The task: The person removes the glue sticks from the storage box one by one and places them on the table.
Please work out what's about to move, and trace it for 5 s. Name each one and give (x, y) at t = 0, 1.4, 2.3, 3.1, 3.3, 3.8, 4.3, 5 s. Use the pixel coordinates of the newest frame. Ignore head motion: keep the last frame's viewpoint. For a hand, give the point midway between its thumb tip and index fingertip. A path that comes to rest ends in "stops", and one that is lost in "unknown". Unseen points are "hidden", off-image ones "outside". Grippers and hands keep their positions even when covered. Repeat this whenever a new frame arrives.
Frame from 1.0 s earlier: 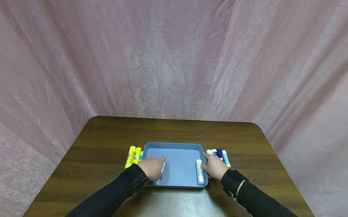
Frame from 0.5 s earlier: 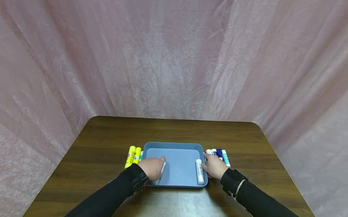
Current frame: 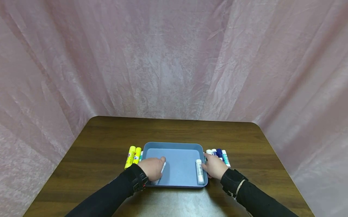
white glue stick: (161, 172) (160, 166) (153, 155) (148, 150) (146, 149) (141, 148) (136, 148) (130, 149)
left hand: (161, 170) (162, 160) (155, 150) (150, 145) (148, 144) (143, 143) (138, 142) (132, 144)

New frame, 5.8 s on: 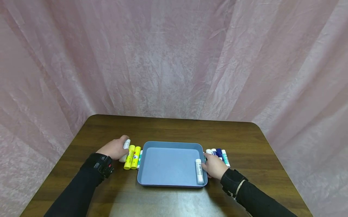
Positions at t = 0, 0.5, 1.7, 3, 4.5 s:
white glue stick: (199, 171) (199, 171) (199, 171) (199, 171) (184, 170)

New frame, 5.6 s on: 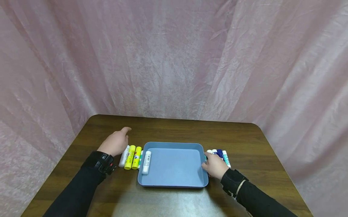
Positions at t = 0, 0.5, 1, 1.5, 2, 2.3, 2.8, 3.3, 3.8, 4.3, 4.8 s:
left hand: (128, 132) (134, 128) (141, 131) (148, 143) (150, 151) (152, 153) (153, 158) (153, 157) (153, 157) (154, 157) (153, 154)

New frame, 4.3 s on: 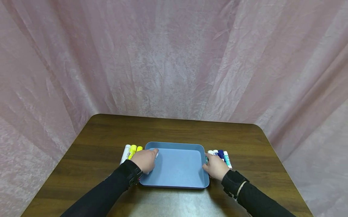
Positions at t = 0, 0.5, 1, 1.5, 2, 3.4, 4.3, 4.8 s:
white glue stick: (153, 162) (153, 159) (152, 153) (149, 148) (145, 145) (129, 141) (122, 145) (119, 147)
left hand: (155, 157) (154, 153) (154, 148) (151, 144) (147, 141) (132, 135) (124, 139) (121, 140)

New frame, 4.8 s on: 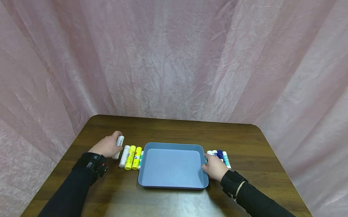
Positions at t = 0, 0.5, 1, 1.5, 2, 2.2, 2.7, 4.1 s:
white glue stick: (119, 147) (117, 150) (118, 152) (118, 154) (119, 155) (119, 155) (119, 156) hidden
left hand: (120, 141) (118, 144) (119, 146) (119, 148) stops

